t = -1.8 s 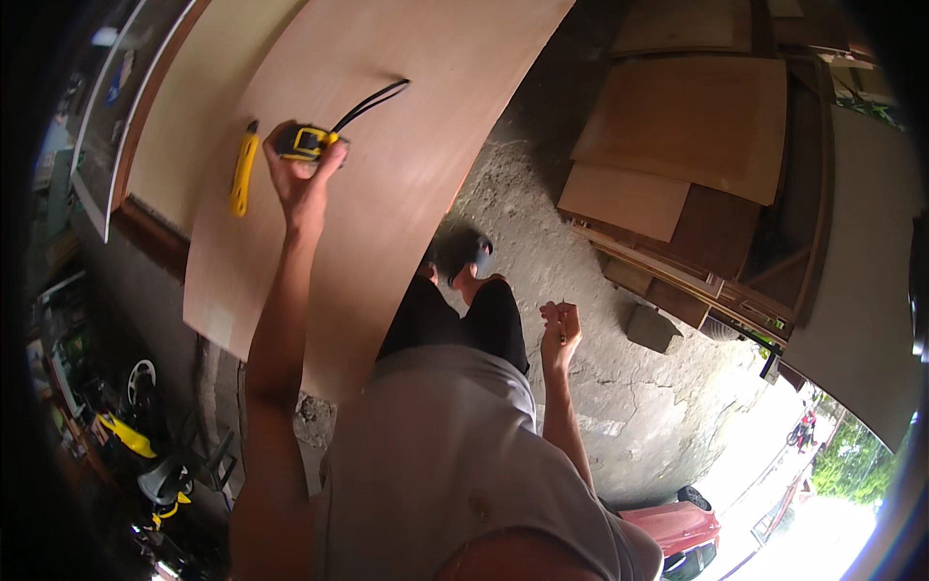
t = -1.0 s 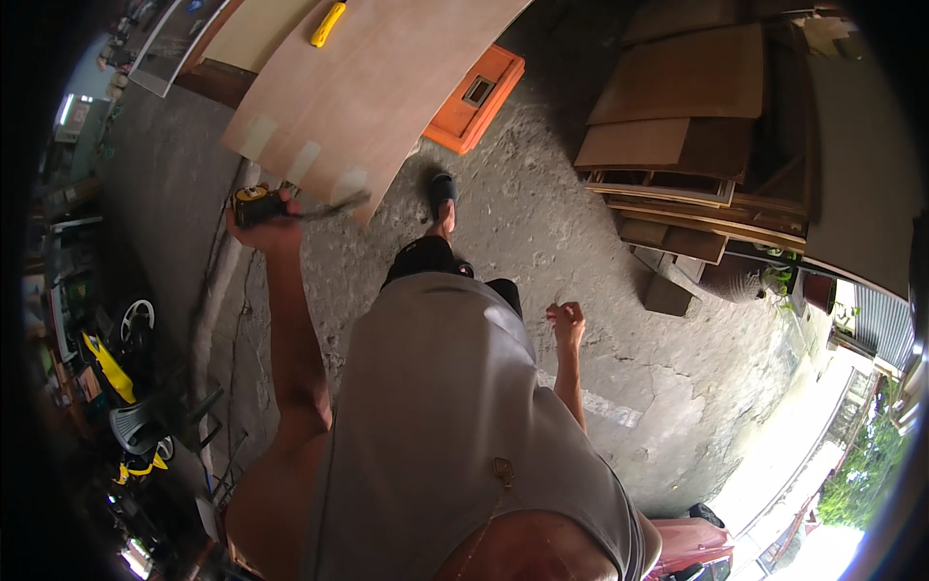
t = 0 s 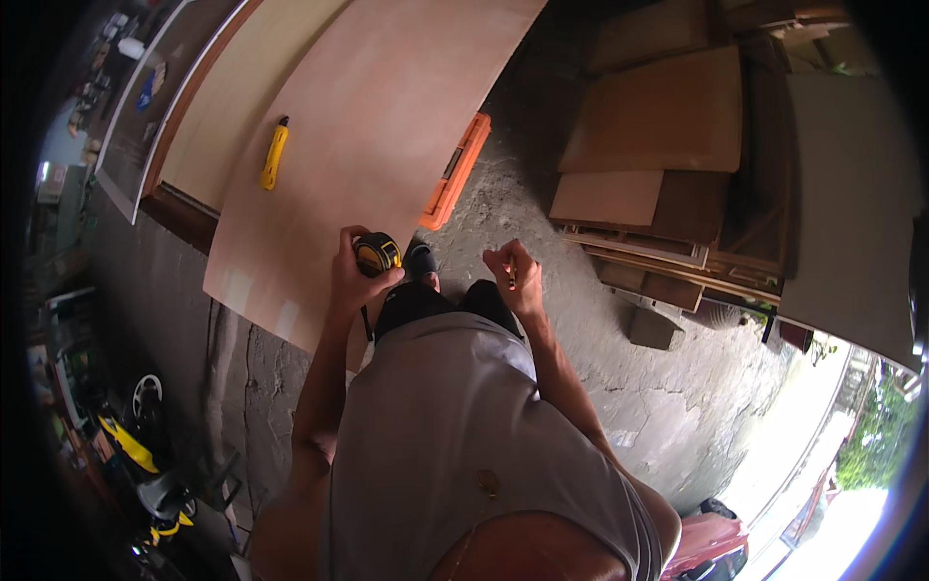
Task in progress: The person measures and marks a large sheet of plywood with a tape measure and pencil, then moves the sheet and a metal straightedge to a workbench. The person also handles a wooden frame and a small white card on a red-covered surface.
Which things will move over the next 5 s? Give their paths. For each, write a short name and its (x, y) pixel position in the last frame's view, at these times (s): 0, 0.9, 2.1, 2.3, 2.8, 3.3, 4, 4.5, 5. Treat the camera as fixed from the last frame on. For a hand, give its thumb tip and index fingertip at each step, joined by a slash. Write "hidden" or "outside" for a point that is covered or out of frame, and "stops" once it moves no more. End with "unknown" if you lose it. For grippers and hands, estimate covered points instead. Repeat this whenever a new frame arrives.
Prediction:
yellow and black tape measure: (376, 253) (347, 388) (195, 381) (170, 329) (188, 146) stops
short yellow pencil: (511, 272) (413, 250) (219, 273) (215, 280) (209, 191) (182, 136) (168, 126) hidden hidden
left hand: (397, 269)/(367, 235) (356, 381)/(346, 368) (205, 372)/(212, 372) (184, 321)/(187, 318) (209, 157)/(199, 139) (179, 191)/(168, 158) (191, 208)/(180, 169) (310, 339)/(304, 291) (450, 308)/(438, 259)
right hand: (486, 257)/(502, 260) (407, 246)/(405, 236) (235, 267)/(228, 250) (235, 268)/(228, 249) (233, 188)/(232, 171) (200, 130)/(202, 129) (137, 243)/(134, 227) unknown

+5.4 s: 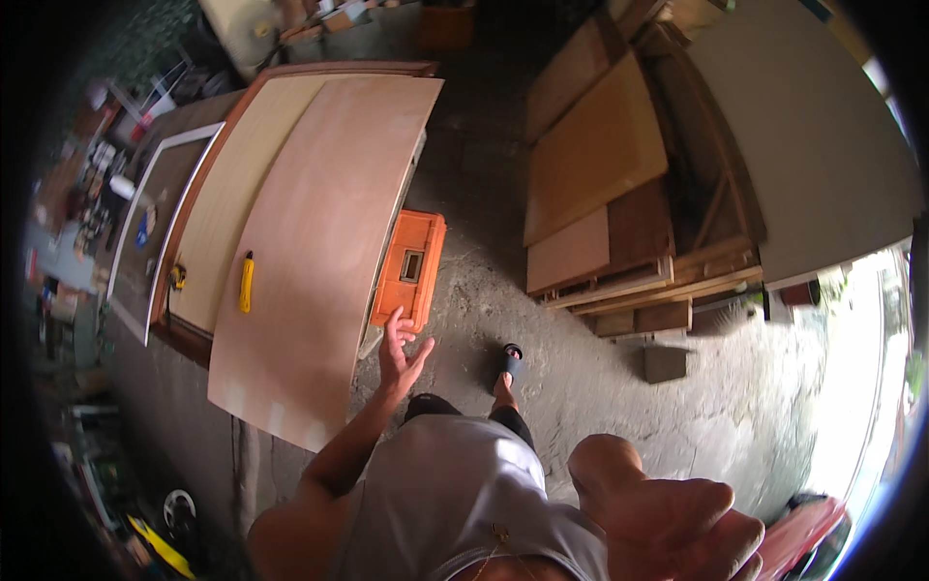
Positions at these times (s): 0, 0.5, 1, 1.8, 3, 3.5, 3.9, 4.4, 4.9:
long metal straightedge: hidden hidden hidden hidden outside outside outside (458, 41) (449, 111)
left hand: (434, 342)/(401, 310) (473, 225)/(433, 207) (463, 68)/(434, 58) outside outside outside outside outside (514, 32)/(499, 41)
right hand: outside (659, 119)/(649, 128) outside outside (493, 1)/(495, 3) (471, 3)/(471, 5) (454, 6)/(441, 4) (468, 24)/(461, 24) (453, 44)/(442, 42)

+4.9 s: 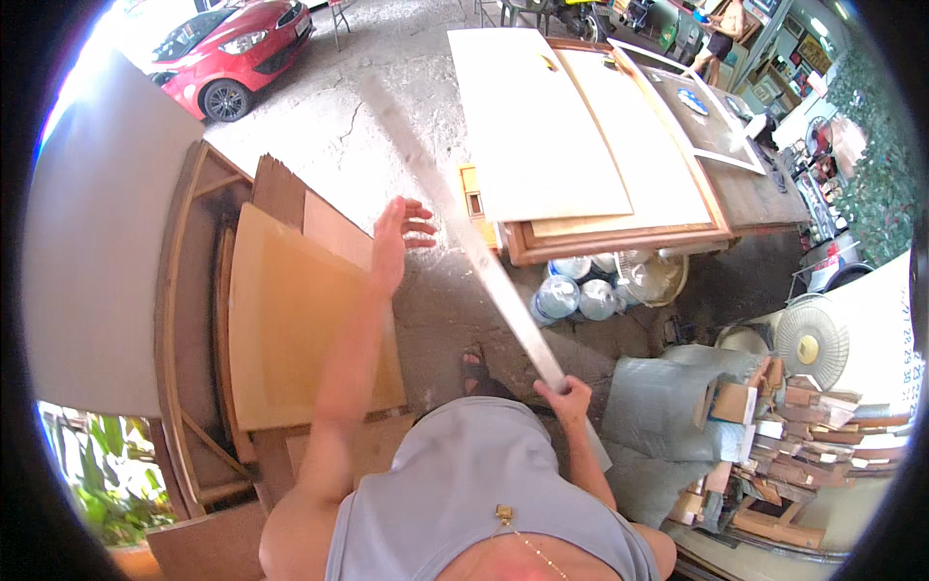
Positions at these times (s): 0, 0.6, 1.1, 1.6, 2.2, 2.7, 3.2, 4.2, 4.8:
long metal straightedge: (486, 269) (513, 100) (512, 100) (512, 100) hidden hidden hidden hidden hidden
left hand: (397, 202)/(419, 209) (361, 229)/(361, 241) (364, 129)/(363, 138) (349, 112)/(347, 120) (389, 30)/(387, 34) (393, 34)/(390, 40) (386, 13)/(383, 18) outside outside
right hand: (538, 383)/(561, 394) (522, 160)/(539, 172) (546, 124)/(561, 132) (461, 30)/(466, 30) (456, 83)/(454, 87) (490, 14)/(490, 16) outside outside outside

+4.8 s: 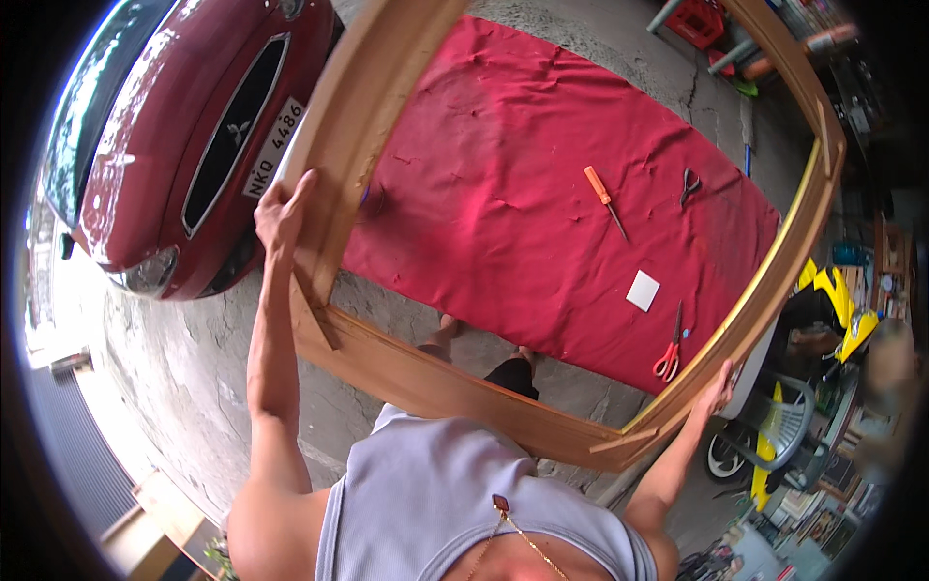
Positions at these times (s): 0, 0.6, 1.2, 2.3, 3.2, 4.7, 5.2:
large wooden picture frame: (559, 211) (481, 180) (483, 184) (488, 195) (493, 191) (482, 180) (482, 180)
orange-handled scissors: (672, 349) (672, 349) (672, 349) (672, 349) (672, 349) (575, 307) (501, 233)
left hand: (309, 176)/(293, 200) (251, 195)/(247, 217) (277, 178)/(264, 199) (578, 177)/(597, 169) (470, 333)/(463, 308) (563, 311)/(573, 300) (514, 226)/(494, 215)
right hand: (726, 362)/(725, 364) (670, 284)/(678, 303) (651, 280)/(650, 299) (641, 284)/(641, 306) (621, 278)/(625, 295) (592, 321)/(589, 316) (631, 311)/(649, 282)

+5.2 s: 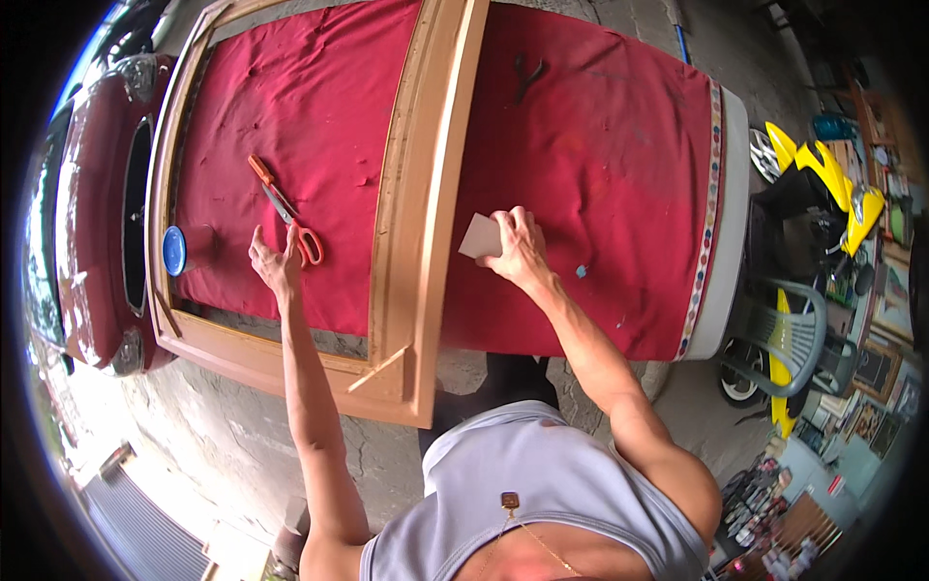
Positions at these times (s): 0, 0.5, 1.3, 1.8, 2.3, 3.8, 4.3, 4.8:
small white square card: (482, 237) (581, 273) (601, 185) (328, 139) (293, 170) stops
dark metal pliers: (527, 77) (522, 79) (525, 88) (299, 175) (280, 207) stops
left hand: (292, 223)/(271, 222) (515, 100)/(495, 100) (514, 117)/(515, 131) (304, 200)/(309, 212) (336, 206)/(330, 208) (536, 493)/(540, 485) (532, 522)/(532, 515) outside
right hand: (486, 260)/(497, 218) (595, 270)/(600, 275) (613, 183)/(620, 187) (394, 132)/(413, 115) (684, 284)/(692, 289) (381, 434)/(382, 429) (396, 531)/(394, 523) (430, 570)/(426, 565)

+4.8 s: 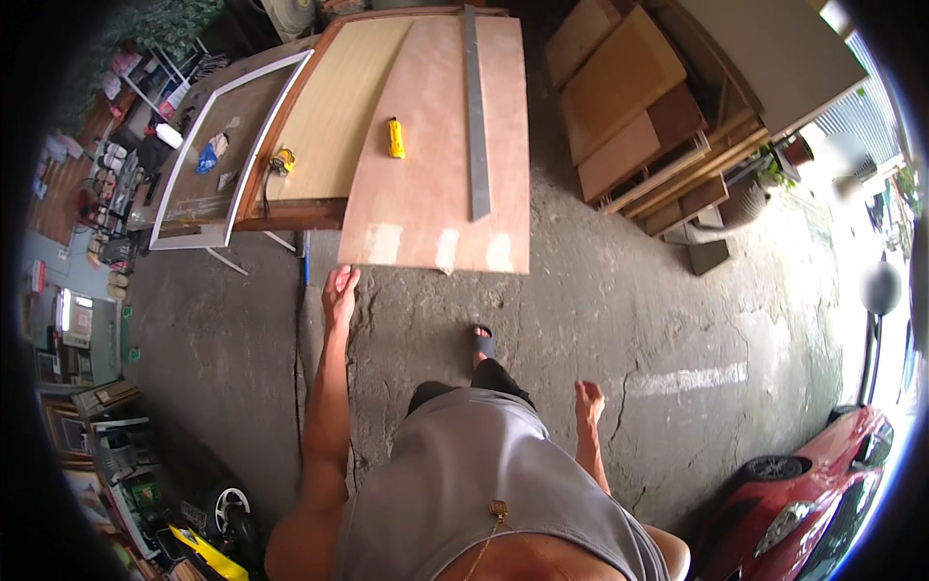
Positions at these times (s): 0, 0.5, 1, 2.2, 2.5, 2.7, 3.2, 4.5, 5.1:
large pinkish plywood sheet: (443, 138) (455, 129) (458, 134) (548, 558) outside outside outside outside outside
yellow utility knife: (395, 138) (397, 141) (396, 149) (507, 395) outside outside outside outside outside
long metal straightedge: (475, 109) (474, 101) (476, 98) outside outside outside outside outside outside
left hand: (355, 273)/(348, 271) (395, 149)/(359, 152) (397, 145)/(369, 154) (526, 389)/(535, 339) outside/(569, 567) outside outside outside outside
right hand: (577, 382)/(580, 383) (493, 203)/(551, 193) (483, 203)/(534, 203) (430, 538)/(458, 579) outside outside outside outside outside

